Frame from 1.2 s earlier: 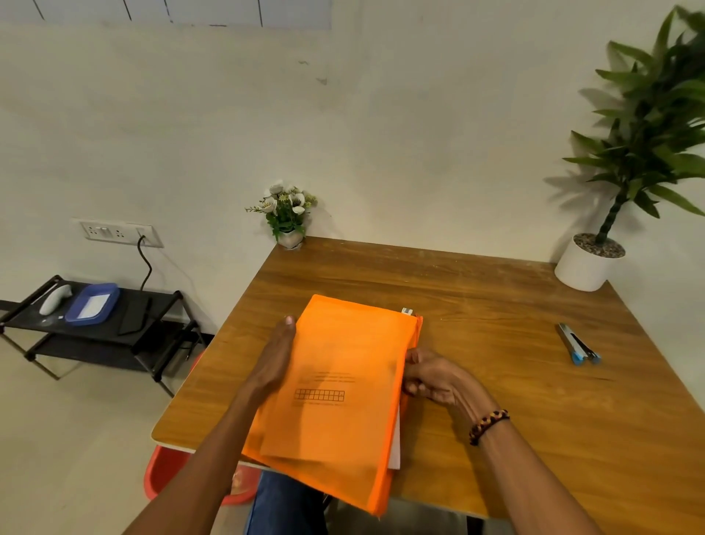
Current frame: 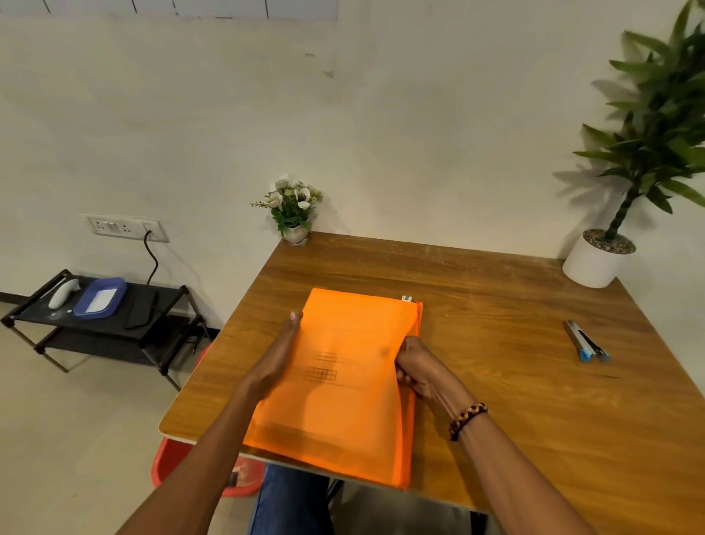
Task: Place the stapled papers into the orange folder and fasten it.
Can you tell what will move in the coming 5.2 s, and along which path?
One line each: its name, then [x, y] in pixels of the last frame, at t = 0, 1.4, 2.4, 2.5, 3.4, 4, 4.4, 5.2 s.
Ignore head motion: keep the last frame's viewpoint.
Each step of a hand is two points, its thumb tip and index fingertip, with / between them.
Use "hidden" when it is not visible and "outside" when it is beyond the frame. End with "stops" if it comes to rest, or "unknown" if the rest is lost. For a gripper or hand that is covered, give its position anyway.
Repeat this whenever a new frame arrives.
orange zip folder: [339, 383] [356, 379] [354, 377] stops
left hand: [295, 312]/[303, 311] [361, 344]/[349, 314] [412, 326]/[410, 300] [412, 326]/[409, 300] [413, 328]/[410, 301] [414, 328]/[410, 299] [407, 320]/[411, 301] [411, 323]/[414, 300]
right hand: [396, 358]/[383, 358] [407, 341]/[408, 321] [420, 309]/[411, 293] [420, 311]/[413, 294] [417, 308]/[421, 309] [422, 298]/[422, 303] [420, 305]/[418, 311] [430, 330]/[429, 335]

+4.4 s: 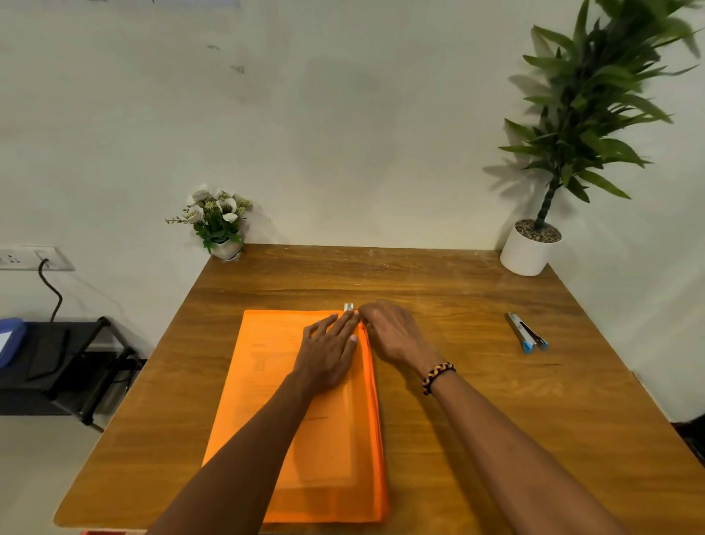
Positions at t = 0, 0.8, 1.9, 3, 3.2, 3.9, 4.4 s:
orange zip folder: [300, 407] [299, 405] [295, 386] [294, 383] [294, 380] [281, 311] [284, 292]
left hand: [354, 335]/[356, 313] [358, 338]/[360, 312] [365, 362]/[369, 343] [352, 374]/[349, 350] [326, 398]/[311, 364] [302, 372]/[293, 329] [307, 350]/[296, 309]
right hand: [366, 318]/[364, 325] [377, 345]/[376, 352] [378, 388]/[376, 388] [371, 427]/[377, 407] [363, 424]/[365, 390] [307, 344]/[324, 314] [307, 323]/[323, 296]

